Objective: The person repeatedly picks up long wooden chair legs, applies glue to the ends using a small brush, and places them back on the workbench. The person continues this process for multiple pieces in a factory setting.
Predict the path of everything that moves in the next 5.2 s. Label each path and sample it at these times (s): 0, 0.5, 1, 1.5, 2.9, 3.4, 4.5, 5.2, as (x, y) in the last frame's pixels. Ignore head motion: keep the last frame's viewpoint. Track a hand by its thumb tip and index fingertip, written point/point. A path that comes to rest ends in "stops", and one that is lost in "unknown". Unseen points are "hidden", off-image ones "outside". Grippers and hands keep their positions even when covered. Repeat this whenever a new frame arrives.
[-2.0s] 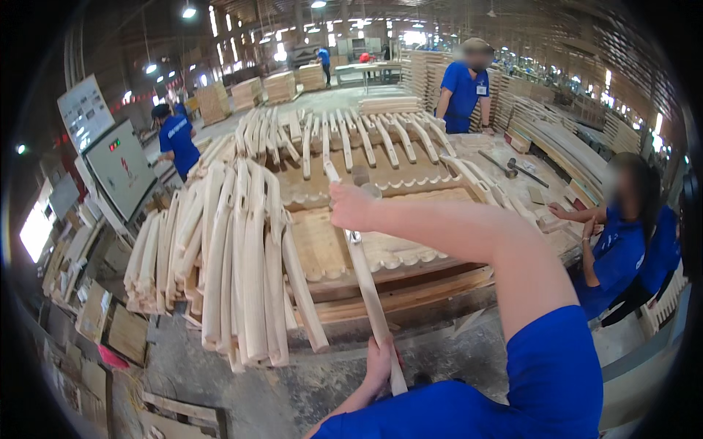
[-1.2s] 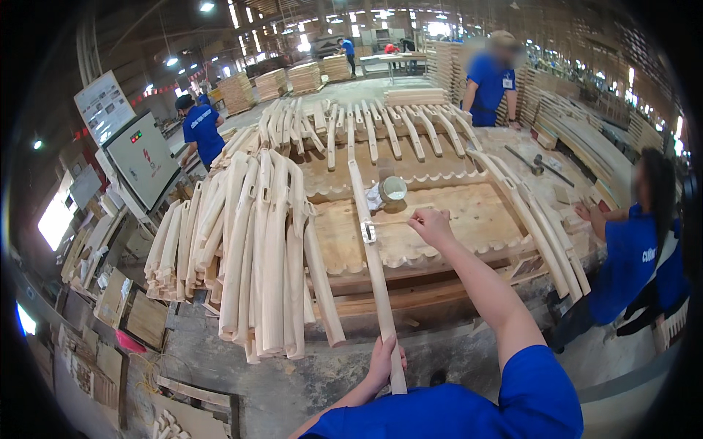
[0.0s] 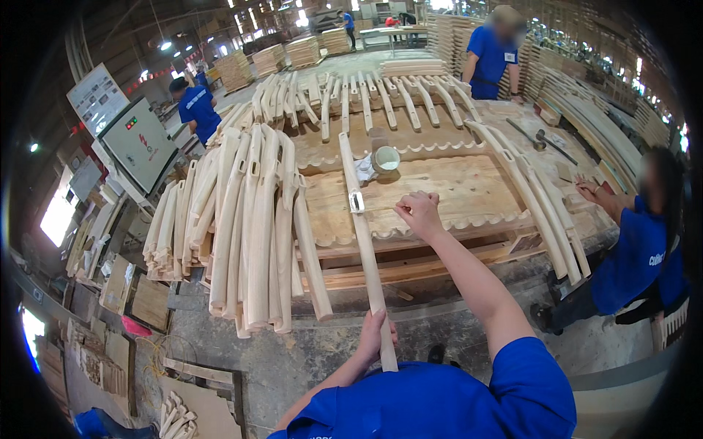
thin wooden glue stick: (382, 210) (385, 208) (467, 208) (615, 250) (447, 226) (465, 244) (394, 157) (403, 166)
long wooden chair leg with middle slot: (365, 239) (365, 242) (389, 220) (520, 202) (510, 182) stops
short wooden chair leg with end slot: hidden hidden hidden hidden (204, 197) (204, 170) (343, 234) (376, 260)
left hand: (381, 310)/(384, 314) (390, 312)/(386, 312) (425, 313)/(413, 305) (535, 246)/(526, 245) (203, 225)/(193, 217) (201, 189)/(191, 186) (342, 300)/(368, 287) (367, 310)/(399, 302)
right hand: (397, 209)/(402, 210) (398, 211)/(403, 211) (480, 225)/(481, 225) (613, 260)/(611, 259) (467, 249)/(467, 248) (476, 269)/(477, 268) (407, 156)/(406, 157) (416, 168)/(417, 167)

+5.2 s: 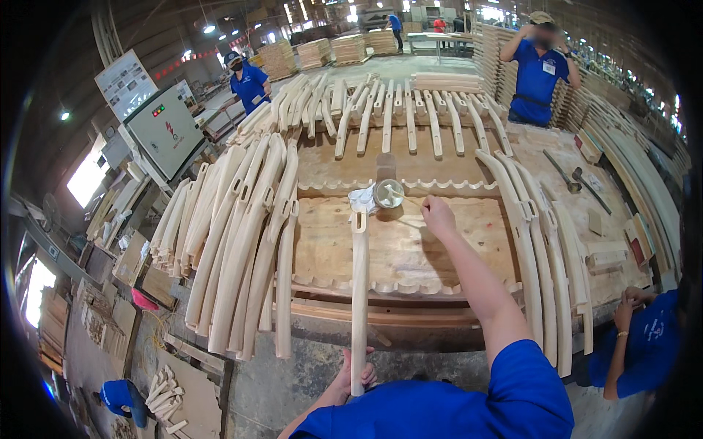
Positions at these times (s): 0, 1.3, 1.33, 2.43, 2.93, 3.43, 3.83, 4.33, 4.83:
thin wooden glue stick: (410, 202) (394, 212) (393, 214) (386, 208) (387, 208) (384, 209) (393, 213) (384, 211) (368, 222)
short wooden chair leg with end slot: (359, 302) (357, 309) (358, 309) (359, 308) (358, 307) (357, 310) (356, 309) (355, 311) (350, 317)
left hand: (339, 349)/(372, 349) (366, 348)/(379, 340) (366, 348)/(379, 340) (366, 346)/(381, 339) (365, 345)/(381, 338) (367, 345)/(382, 338) (364, 343)/(382, 336) (365, 343)/(380, 336) (372, 345)/(376, 346)
right hand: (424, 207)/(425, 206) (414, 218)/(415, 217) (413, 219)/(414, 218) (404, 211)/(406, 209) (407, 212)/(408, 212) (405, 212)/(406, 211) (412, 218)/(412, 218) (409, 207)/(406, 206) (373, 208)/(376, 207)

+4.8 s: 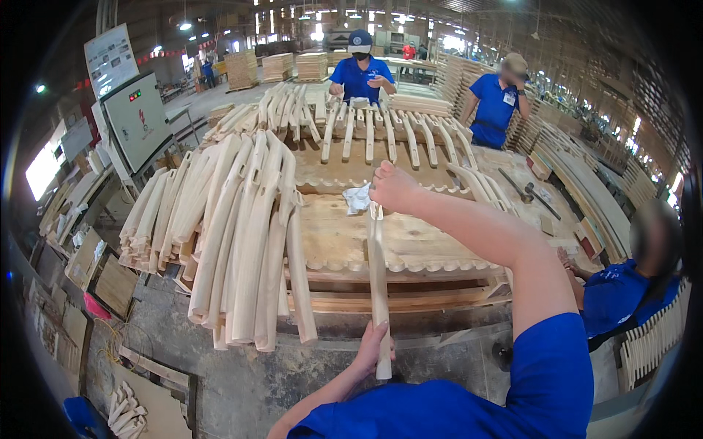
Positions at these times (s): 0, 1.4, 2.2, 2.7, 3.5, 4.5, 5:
thin wooden glue stick: (377, 209) (605, 324) (584, 294) (496, 287) (416, 185) (394, 205) (396, 200)
short wooden chair leg with end slot: (378, 288) (567, 260) (602, 238) hidden hidden hidden hidden
short wooden chair leg with end slot: hidden hidden hidden (185, 202) (198, 143) (366, 287) (367, 288)
left hand: (385, 322)/(385, 325) (555, 284)/(550, 285) (548, 277)/(543, 268) (196, 225)/(192, 227) (191, 216)/(194, 213) (376, 331)/(382, 327) (374, 329)/(382, 331)
right hand: (383, 195)/(384, 196) (579, 327)/(578, 336) (569, 310)/(565, 311) (500, 294)/(491, 294) (426, 189)/(425, 189) (405, 211)/(406, 212) (404, 209)/(405, 209)

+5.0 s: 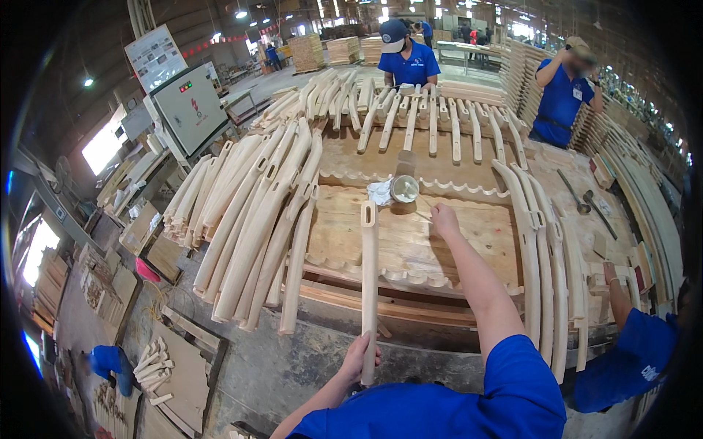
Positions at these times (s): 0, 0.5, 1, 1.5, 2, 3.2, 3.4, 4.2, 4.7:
thin wooden glue stick: (423, 200) (424, 199) (402, 217) (400, 211) (397, 209) (396, 206) (398, 217) (371, 215) (371, 212)
right hand: (431, 211)/(433, 211) (433, 209)/(435, 206) (422, 220)/(424, 218) (416, 216)/(418, 213) (411, 213)/(414, 214) (415, 211)/(419, 212) (413, 220)/(418, 221) (381, 209)/(384, 207) (382, 193)/(385, 192)

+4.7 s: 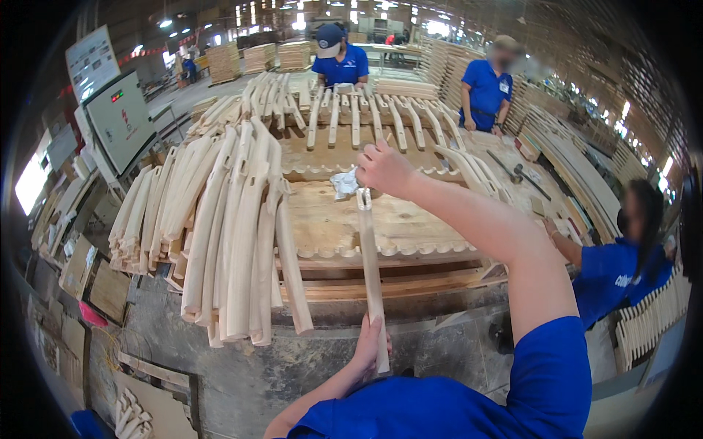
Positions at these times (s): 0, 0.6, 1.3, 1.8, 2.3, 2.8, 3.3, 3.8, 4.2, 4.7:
thin wooden glue stick: (364, 192) (529, 226) (558, 260) (512, 243) (465, 256) (456, 222) (394, 168) (382, 178) (381, 190) (384, 186)
short wooden chair leg with end slot: (371, 278) (465, 217) (479, 210) (482, 201) stops
short wooden chair leg with end slot: hidden hidden hidden hidden (196, 183) (179, 127) (322, 212) (350, 258) (359, 266) (361, 279)
left hand: (379, 318)/(378, 313) (455, 257)/(448, 243) (483, 235)/(463, 237) (244, 187)/(238, 180) (189, 225)/(182, 204) (186, 186)/(175, 180) (340, 314)/(327, 301) (374, 336)/(365, 330) (380, 337)/(375, 337) (371, 330)/(380, 335)
right hand: (372, 173)/(375, 172) (531, 241)/(529, 245) (557, 267)/(557, 270) (517, 259)/(513, 260) (473, 277)/(469, 278) (469, 232)/(466, 237) (407, 168)/(405, 168) (395, 177)/(393, 177) (394, 193)/(394, 195) (396, 193)/(396, 192)

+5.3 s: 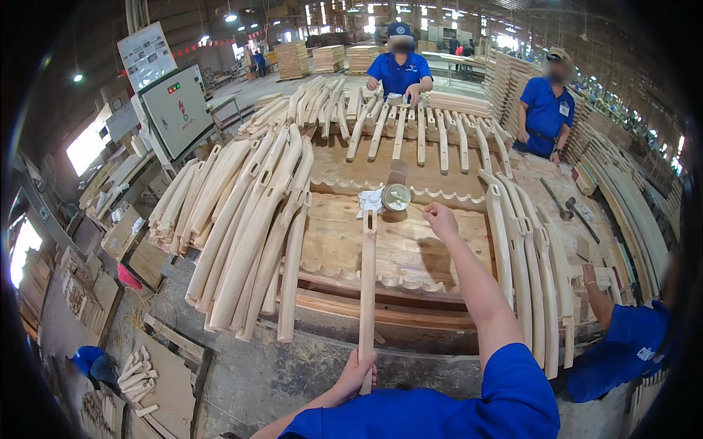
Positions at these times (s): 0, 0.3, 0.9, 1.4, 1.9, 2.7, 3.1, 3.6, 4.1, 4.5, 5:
thin wooden glue stick: (413, 204) (396, 216) (394, 217) (395, 214) (395, 218) (389, 212) (371, 222) (372, 205) (398, 216) (392, 214) (394, 211)
right hand: (425, 213)/(426, 212) (413, 218)/(416, 220) (409, 221)/(414, 221) (412, 218)/(417, 218) (413, 222)/(417, 223) (406, 207)/(409, 208) (380, 207)/(382, 206) (385, 193)/(385, 191) (413, 218)/(416, 222) (407, 222)/(412, 221) (411, 218)/(415, 214)

